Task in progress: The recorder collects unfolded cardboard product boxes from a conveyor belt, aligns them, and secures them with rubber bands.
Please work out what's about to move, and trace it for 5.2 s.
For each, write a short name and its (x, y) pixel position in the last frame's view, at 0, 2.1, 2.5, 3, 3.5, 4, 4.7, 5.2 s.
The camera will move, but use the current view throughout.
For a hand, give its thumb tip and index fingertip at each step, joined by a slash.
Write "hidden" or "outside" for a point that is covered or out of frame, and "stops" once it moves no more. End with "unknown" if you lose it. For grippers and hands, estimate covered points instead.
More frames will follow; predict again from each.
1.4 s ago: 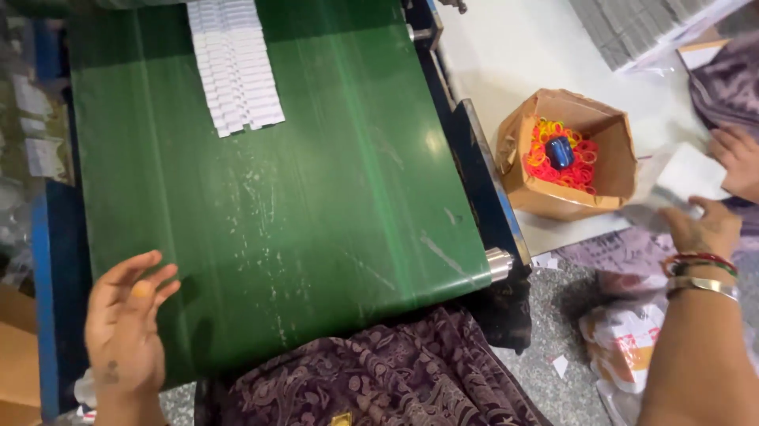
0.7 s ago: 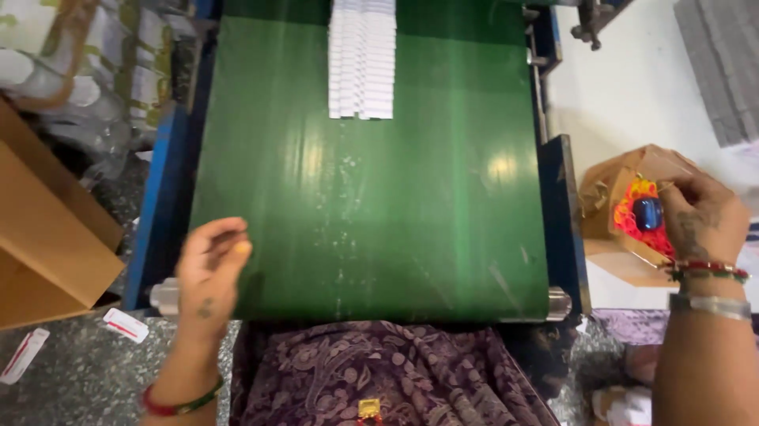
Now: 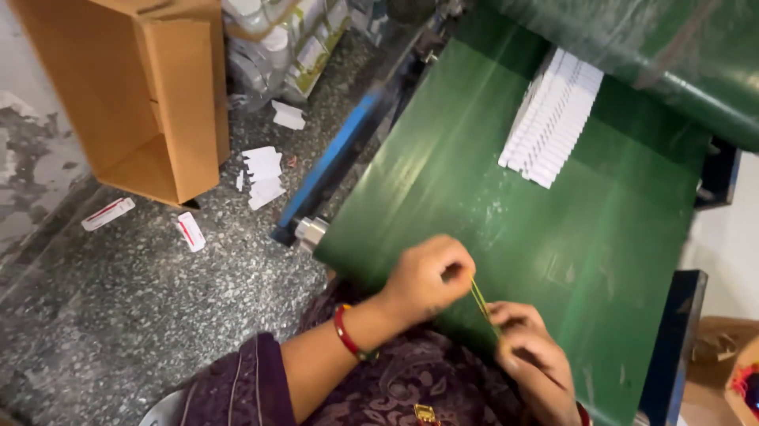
yellow rubber band: (484, 308) (527, 270) (555, 269) hidden hidden hidden hidden hidden
stack of flat white boxes: (550, 118) (550, 118) (550, 118) (550, 118) (556, 128) (564, 112) (564, 121) (564, 120)
right hand: (506, 358)/(500, 354) (570, 275)/(512, 245) (608, 265)/(550, 235) (583, 230)/(564, 218) (587, 135)/(561, 129) (590, 134)/(582, 123) (585, 143)/(578, 131) (586, 145)/(577, 133)

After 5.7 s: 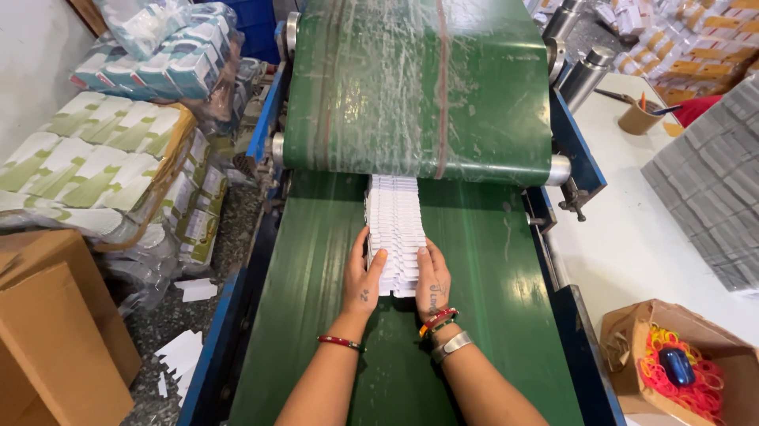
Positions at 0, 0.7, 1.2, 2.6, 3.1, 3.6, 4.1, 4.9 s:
stack of flat white boxes: (395, 237) (399, 215) (398, 229) (382, 383) (363, 388) (380, 403) (390, 403) (401, 382)
single flat printed box: hidden hidden hidden (430, 293) (417, 299) (406, 313) (423, 360) hidden
left hand: (385, 251)/(370, 227) (375, 188)/(382, 190) (382, 212)/(377, 200) (352, 401)/(360, 339) (336, 404)/(352, 346) (347, 405)/(377, 358) (354, 407)/(384, 324) (398, 399)/(389, 316)
right hand: (424, 248)/(418, 237) (419, 193)/(403, 198) (412, 215)/(402, 211) (454, 350)/(460, 283) (434, 321)/(442, 275) (430, 320)/(426, 297) (384, 332)/(379, 326) (460, 334)/(434, 318)

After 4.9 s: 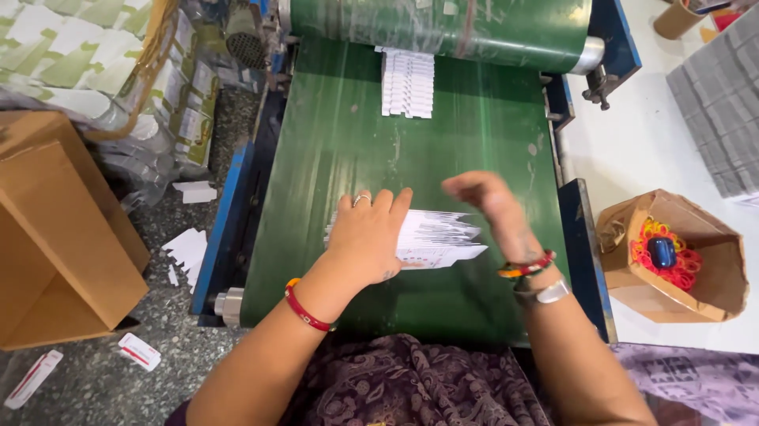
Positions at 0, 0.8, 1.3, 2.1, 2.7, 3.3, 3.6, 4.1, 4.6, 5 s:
yellow rubber band: hidden hidden hidden (520, 218) (496, 175) hidden hidden hidden hidden hidden
stack of flat white boxes: (421, 238) (362, 239) (483, 216) (490, 234) (451, 215) (466, 222) (468, 229) (426, 218) (396, 222) (414, 292)
small stack of flat white boxes: (408, 83) (408, 83) (408, 83) (410, 92) (521, 143) hidden hidden hidden hidden hidden
left hand: (410, 266)/(404, 188) (314, 211)/(322, 178) (351, 132)/(357, 150) (378, 90)/(375, 99) (448, 201)/(454, 172) (452, 258)/(440, 179) (448, 267)/(438, 182) (423, 255)/(422, 164) (404, 267)/(397, 215) (380, 300)/(422, 274)
right hand: (480, 200)/(450, 193) (393, 264)/(387, 206) (482, 241)/(500, 194) (504, 263)/(507, 212) (466, 247)/(462, 169) (516, 235)/(529, 159) (561, 205)/(523, 174) (446, 271)/(460, 195) (445, 266)/(438, 198) (485, 238)/(440, 246)

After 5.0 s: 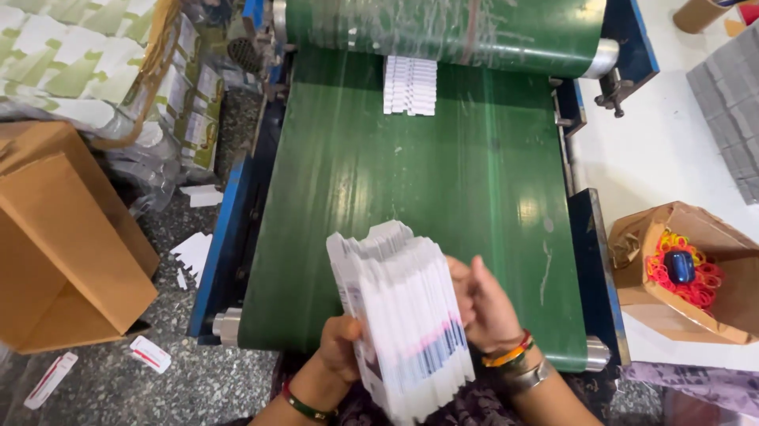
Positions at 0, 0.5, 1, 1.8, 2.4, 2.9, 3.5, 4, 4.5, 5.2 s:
yellow rubber band: hidden (449, 295) (406, 325) hidden hidden hidden hidden hidden hidden hidden
stack of flat white boxes: (401, 319) (392, 281) (355, 242) (374, 269) (353, 272) (605, 354) outside hidden hidden hidden
red rubber band: hidden hidden hidden hidden hidden hidden hidden hidden (673, 257) (402, 309)
left hand: (360, 331)/(408, 300) (396, 328)/(368, 252) (350, 264)/(359, 228) (300, 278)/(298, 219) (285, 260)/(308, 224) (333, 256)/(324, 231) (342, 265)/(335, 240) (341, 270)/(337, 245) (361, 278)/(353, 255) (367, 284)/(366, 279)
right hand: (478, 261)/(431, 268) (504, 378)/(453, 285) (420, 374)/(413, 335) (470, 250)/(439, 207) (390, 306)/(366, 231) (636, 406)/(627, 346) (727, 362)/(729, 337) (633, 275)/(634, 272) (653, 262)/(657, 251) (439, 346)/(438, 345)

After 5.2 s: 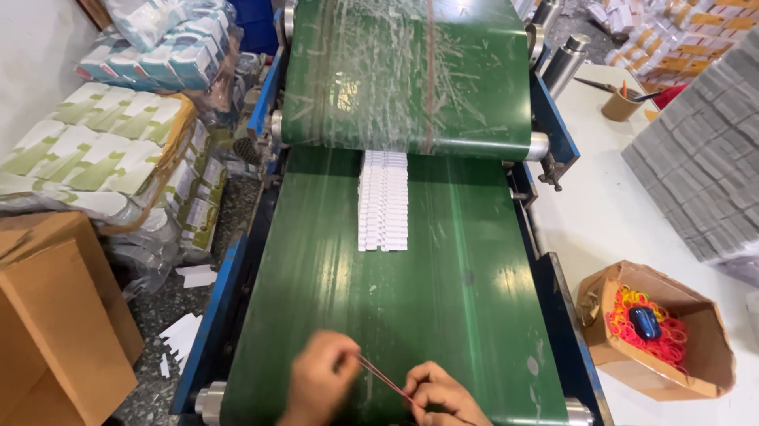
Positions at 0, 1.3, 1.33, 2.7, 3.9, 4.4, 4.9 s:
red rubber band: (387, 380) (439, 346) (438, 346) (462, 340) (439, 350) hidden hidden
stack of flat white boxes: (383, 201) (383, 201) (383, 201) (383, 201) (383, 201) (377, 230) (393, 181)
left hand: (353, 355)/(351, 350) (352, 348)/(313, 303) (353, 346)/(313, 301) (377, 351)/(335, 300) (368, 351)/(334, 304) (360, 274)/(344, 263) (373, 175)/(393, 183)
right hand: (424, 419)/(424, 418) (390, 395)/(423, 331) (390, 395)/(423, 331) (403, 383)/(450, 317) (400, 395)/(425, 330) (414, 264)/(415, 260) (416, 176)/(397, 179)

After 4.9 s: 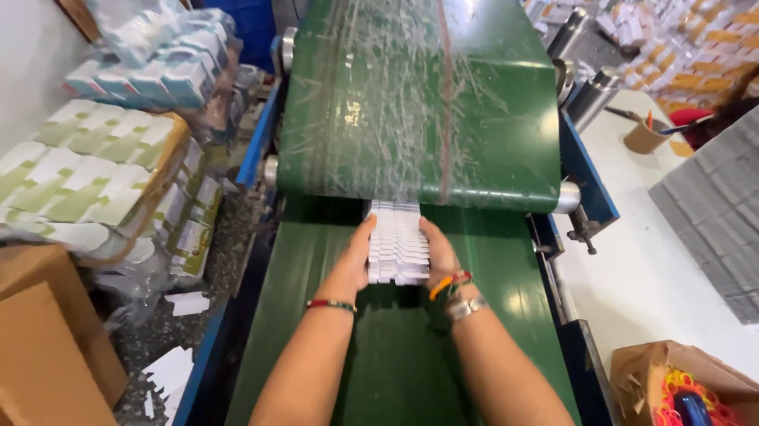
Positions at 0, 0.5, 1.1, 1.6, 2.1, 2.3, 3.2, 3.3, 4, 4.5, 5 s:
stack of flat white boxes: (396, 243) (407, 253) outside outside outside outside outside outside (534, 298) (549, 333) outside
small stack of flat white boxes: hidden hidden (383, 232) (383, 232) (383, 232) (383, 232) (383, 232) (383, 232) (368, 223) (370, 241) (497, 371)
left hand: (373, 218)/(395, 226) (376, 226)/(372, 225) (376, 400)/(357, 365) outside/(388, 379) outside/(397, 350) outside/(397, 357) (314, 390)/(310, 321) (308, 307)/(319, 296) (345, 199)/(349, 210) (353, 219)/(347, 227) (426, 380)/(428, 349)
right hand: (420, 221)/(400, 223) (413, 231)/(408, 233) outside/(412, 383) outside (521, 425)/(555, 363) (491, 394)/(499, 337) outside/(374, 416) outside/(425, 389) (489, 417)/(493, 363) outside/(499, 377) outside/(440, 363)

